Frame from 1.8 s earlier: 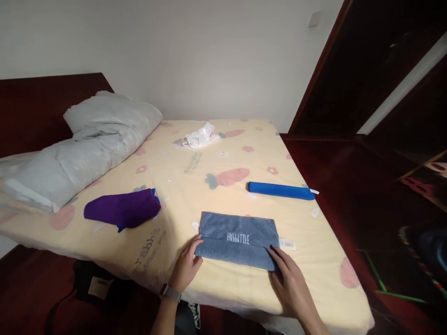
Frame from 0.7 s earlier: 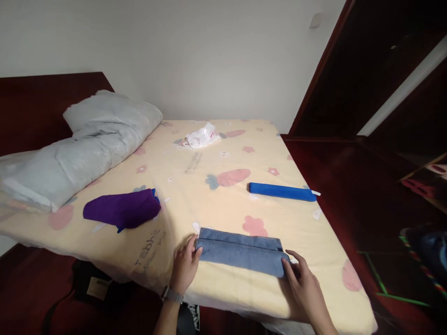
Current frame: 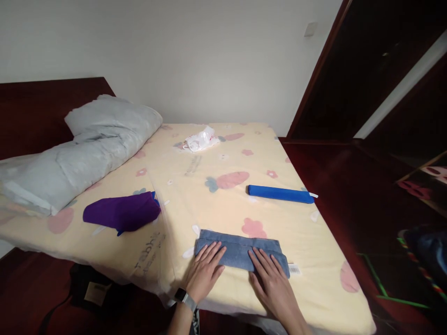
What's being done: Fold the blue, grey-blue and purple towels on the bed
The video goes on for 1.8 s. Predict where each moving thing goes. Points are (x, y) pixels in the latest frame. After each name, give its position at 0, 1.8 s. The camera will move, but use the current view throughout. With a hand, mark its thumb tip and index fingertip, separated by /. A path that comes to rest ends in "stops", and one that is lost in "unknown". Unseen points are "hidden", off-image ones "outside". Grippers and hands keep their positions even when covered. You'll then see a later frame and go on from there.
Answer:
grey-blue towel: (240, 251) (264, 236)
left hand: (223, 267)/(228, 247) (224, 226)/(217, 225)
right hand: (254, 273)/(249, 251) (314, 234)/(316, 234)

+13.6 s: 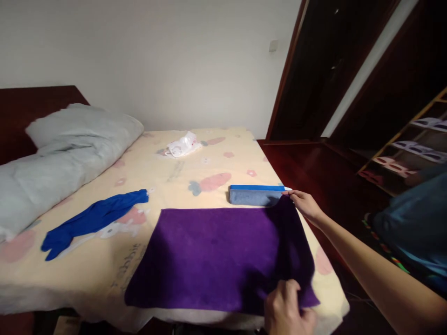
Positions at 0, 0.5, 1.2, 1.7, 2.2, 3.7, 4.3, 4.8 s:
purple towel: (223, 256) (205, 260) (194, 261) (193, 261) (193, 260) (222, 256) (220, 255) (219, 259)
left hand: (302, 302)/(302, 289) (151, 286)/(160, 283) (132, 301)/(137, 303) (133, 301)/(136, 309) (135, 304)/(137, 312) (166, 211)/(168, 208) (166, 290)/(162, 302) unknown
right hand: (290, 197)/(282, 194) (185, 200)/(186, 201) (164, 216)/(166, 213) (158, 217)/(167, 217) (158, 218)/(162, 220) (261, 210)/(259, 206) (271, 305)/(280, 317) unknown

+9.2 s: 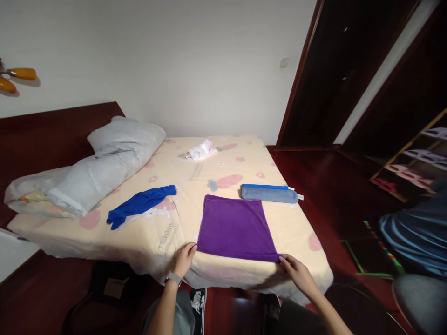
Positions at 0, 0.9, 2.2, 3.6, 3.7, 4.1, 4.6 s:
left hand: (196, 246)/(199, 246) (199, 243)/(200, 243) (206, 259)/(212, 248) (199, 251)/(199, 247) (200, 247)/(199, 245) (201, 241)/(202, 235) (199, 246)/(202, 242)
right hand: (279, 258)/(276, 259) (273, 252)/(274, 253) (270, 272)/(263, 253) (279, 254)/(276, 255) (278, 252)/(276, 254) (275, 249)/(275, 246) (274, 250)/(274, 251)

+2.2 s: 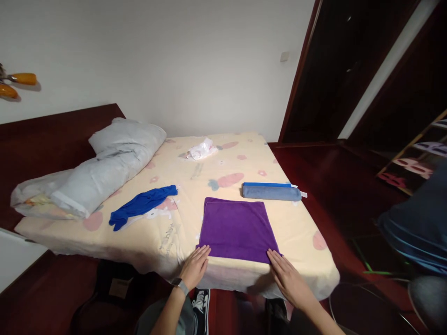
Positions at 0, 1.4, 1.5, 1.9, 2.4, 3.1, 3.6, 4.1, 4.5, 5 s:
left hand: (207, 260)/(214, 248) (201, 251)/(200, 248) (201, 247)/(200, 245) (203, 241)/(203, 235) (201, 246)/(203, 242) (235, 262)/(237, 244) (210, 253)/(218, 242) (206, 237)/(207, 233) (204, 231)/(206, 222) (241, 248)/(244, 233)
right hand: (273, 271)/(265, 253) (281, 253)/(279, 255) (281, 251)/(279, 253) (278, 249)/(277, 245) (277, 250)/(277, 250) (247, 263)/(242, 246) (273, 262)/(265, 246) (274, 243)/(272, 240) (272, 234)/(273, 233) (244, 243)/(240, 229)

